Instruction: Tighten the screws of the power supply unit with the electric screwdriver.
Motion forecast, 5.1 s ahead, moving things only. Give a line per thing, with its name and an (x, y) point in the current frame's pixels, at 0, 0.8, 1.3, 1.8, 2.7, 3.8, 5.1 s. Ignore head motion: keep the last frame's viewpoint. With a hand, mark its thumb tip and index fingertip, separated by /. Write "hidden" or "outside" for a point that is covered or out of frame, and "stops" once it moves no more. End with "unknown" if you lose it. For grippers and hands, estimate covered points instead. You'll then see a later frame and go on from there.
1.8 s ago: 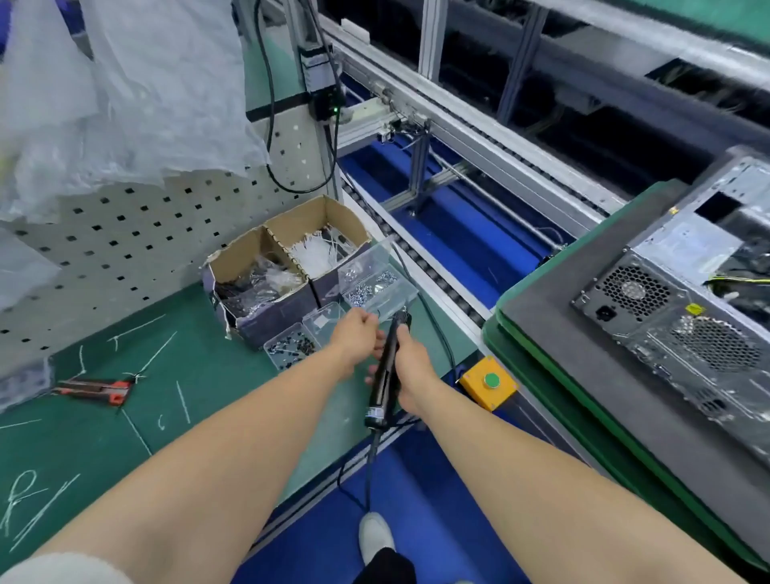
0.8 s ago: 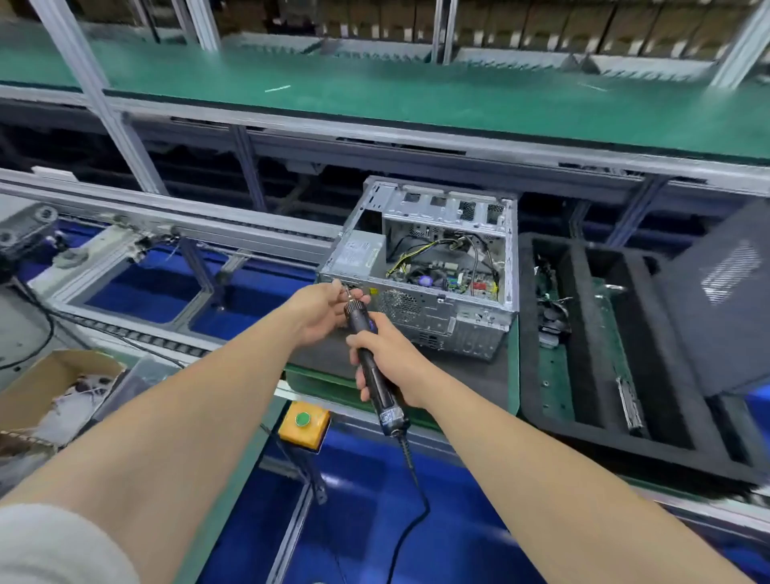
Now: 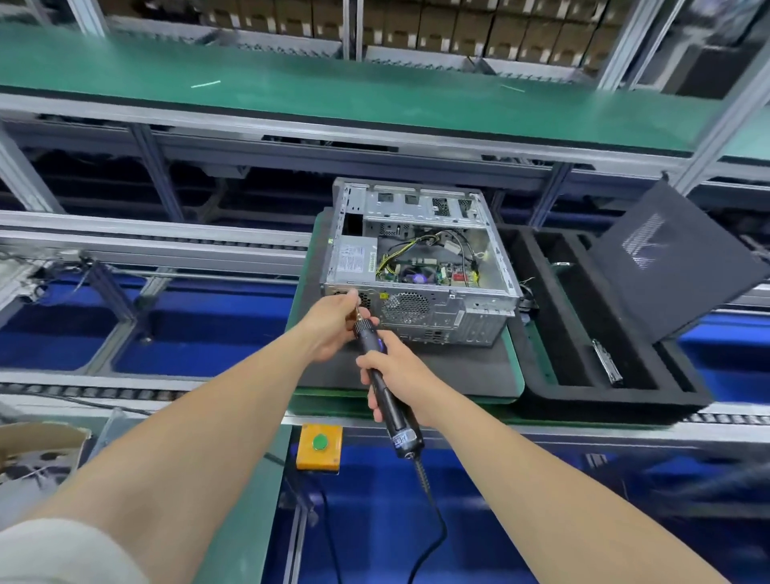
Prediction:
left hand: (355, 292)/(364, 306) (363, 283)/(375, 297) (371, 285)/(382, 301) (377, 300)/(386, 300) (373, 299)/(384, 301) (372, 300)/(384, 303) (374, 299)/(375, 301)
right hand: (358, 362)/(359, 342) (370, 354)/(373, 327) (375, 357)/(377, 331) (355, 363)/(367, 346) (350, 389)/(354, 340) (349, 391)/(359, 326) (355, 403)/(358, 329)

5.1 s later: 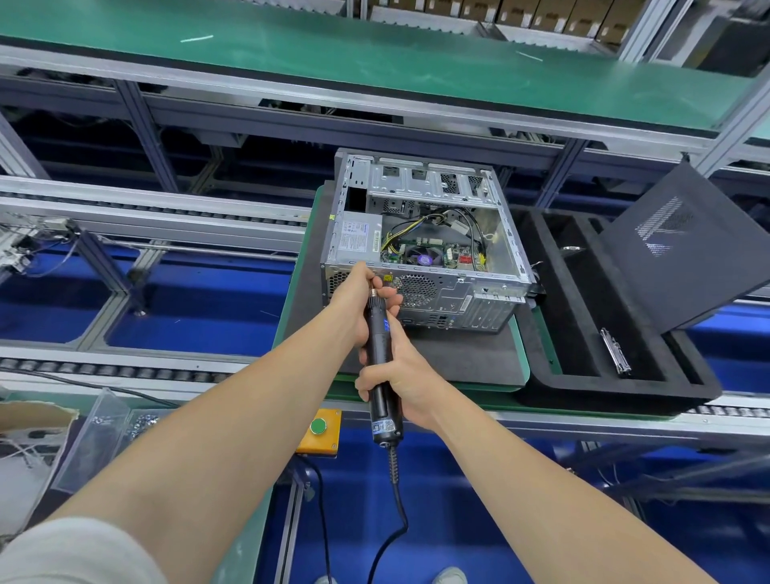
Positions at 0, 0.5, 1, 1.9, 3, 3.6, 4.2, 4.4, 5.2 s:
black electric screwdriver: (381, 370) (382, 377) (380, 378) (379, 387) (396, 375) (388, 369) (384, 366) (385, 366) (372, 380)
left hand: (378, 281)/(380, 284) (374, 289)/(382, 292) (375, 297)/(375, 301) (359, 302)/(365, 309) (396, 243)/(372, 219) (347, 280)/(385, 217) (379, 289)/(386, 216) (378, 288)/(385, 216) (348, 300)/(366, 311)
right hand: (356, 392)/(361, 312) (354, 390)/(359, 318) (350, 390)/(353, 329) (346, 391)/(350, 333) (365, 361)/(389, 321) (359, 353)/(371, 320) (356, 351)/(370, 310) (358, 351)/(368, 315) (342, 367)/(351, 327)

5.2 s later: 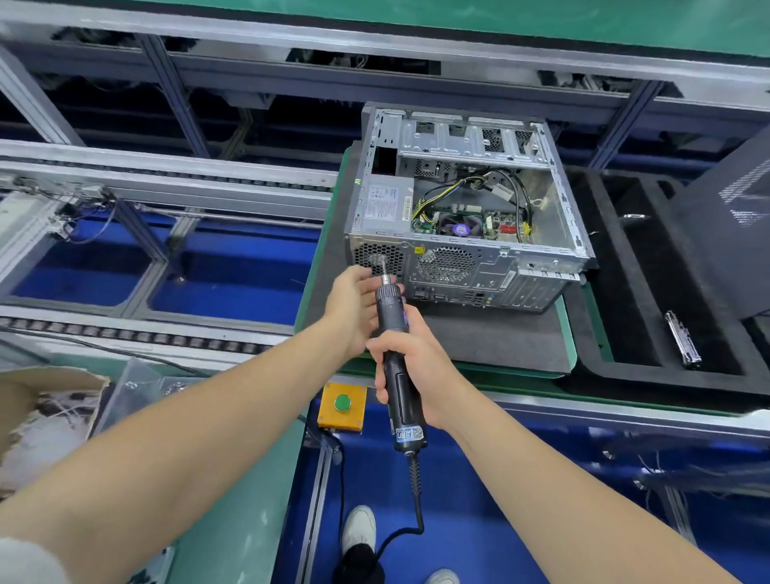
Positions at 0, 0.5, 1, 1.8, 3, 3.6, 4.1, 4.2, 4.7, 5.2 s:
black electric screwdriver: (398, 365) (383, 365) (391, 371) (410, 381) (410, 386) (416, 380) (415, 366) (415, 363) (413, 353) (411, 351)
left hand: (374, 274)/(394, 285) (365, 262)/(379, 270) (378, 270)/(390, 276) (387, 283)/(394, 288) (388, 285)/(398, 294) (391, 284)/(406, 286) (404, 263)/(415, 267) (407, 258)/(418, 262) (408, 256)/(421, 256) (408, 255)/(421, 256)
right hand: (365, 349)/(376, 305) (351, 352)/(353, 315) (357, 354)/(359, 323) (374, 360)/(378, 334) (375, 358)/(378, 342) (383, 352)/(388, 338) (382, 342)/(388, 319) (383, 338)/(389, 314) (380, 331)/(389, 307) (378, 331)/(388, 300)

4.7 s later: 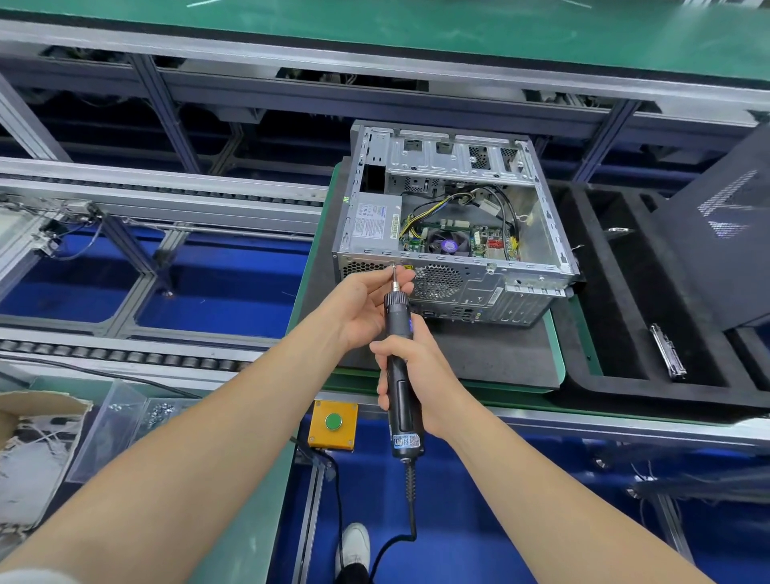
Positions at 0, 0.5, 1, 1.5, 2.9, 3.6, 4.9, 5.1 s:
black electric screwdriver: (402, 373) (401, 371) (400, 369) (396, 368) (390, 367) (390, 366) (457, 390) (509, 394)
left hand: (397, 274)/(409, 273) (396, 273)/(409, 274) (395, 272)/(409, 274) (396, 273)/(409, 274) (397, 276)/(409, 274) (394, 278)/(406, 273) (466, 336)/(469, 344) (526, 344)/(530, 352)
right hand: (369, 351)/(378, 326) (367, 352)/(377, 319) (366, 349)/(376, 316) (369, 379)/(373, 308) (362, 378)/(369, 306) (363, 378)/(371, 304) (445, 355)/(439, 355) (504, 350)/(498, 352)

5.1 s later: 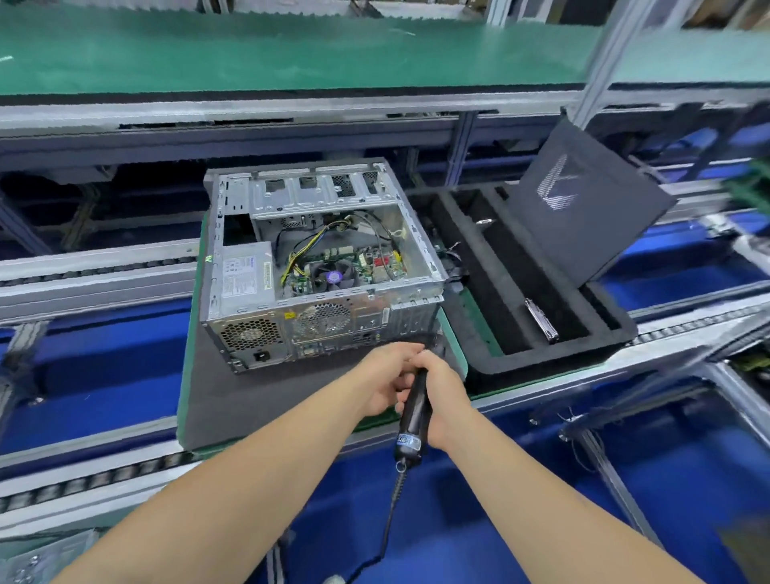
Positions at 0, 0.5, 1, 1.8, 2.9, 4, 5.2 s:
black electric screwdriver: (417, 407) (519, 338) (528, 306) (530, 287) (331, 291) (297, 325) (269, 401)
left hand: (422, 354)/(429, 359) (472, 314)/(486, 302) (476, 335)/(480, 330) (504, 250)/(510, 260) (272, 191)/(298, 212) (240, 227)/(253, 235) (253, 236)/(250, 264)
right hand: (403, 367)/(399, 369) (506, 317)/(523, 313) (515, 290)/(519, 279) (519, 270)/(514, 265) (303, 278)/(301, 266) (259, 313)/(263, 294) (227, 400)/(241, 345)

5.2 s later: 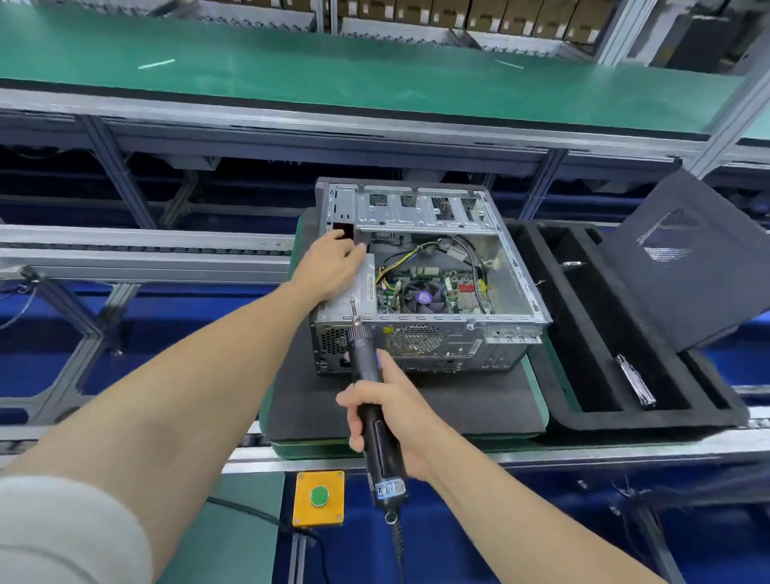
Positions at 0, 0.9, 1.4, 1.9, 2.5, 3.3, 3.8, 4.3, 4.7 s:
black electric screwdriver: (374, 415) (347, 466) (343, 458) (359, 477) (357, 465) (343, 452) (345, 450) (347, 449) (359, 455)
left hand: (360, 247)/(352, 273) (356, 255)/(350, 269) (293, 283)/(293, 277) (324, 341)/(344, 347) (330, 342)/(342, 354) (332, 344)/(348, 342) stops
right hand: (336, 407)/(355, 355) (309, 479)/(316, 403) (304, 471)/(316, 395) (322, 493)/(322, 424) (317, 483)/(322, 415) (316, 487)/(319, 405) (317, 484)/(321, 405) (320, 484)/(319, 403) (335, 491)/(326, 405)

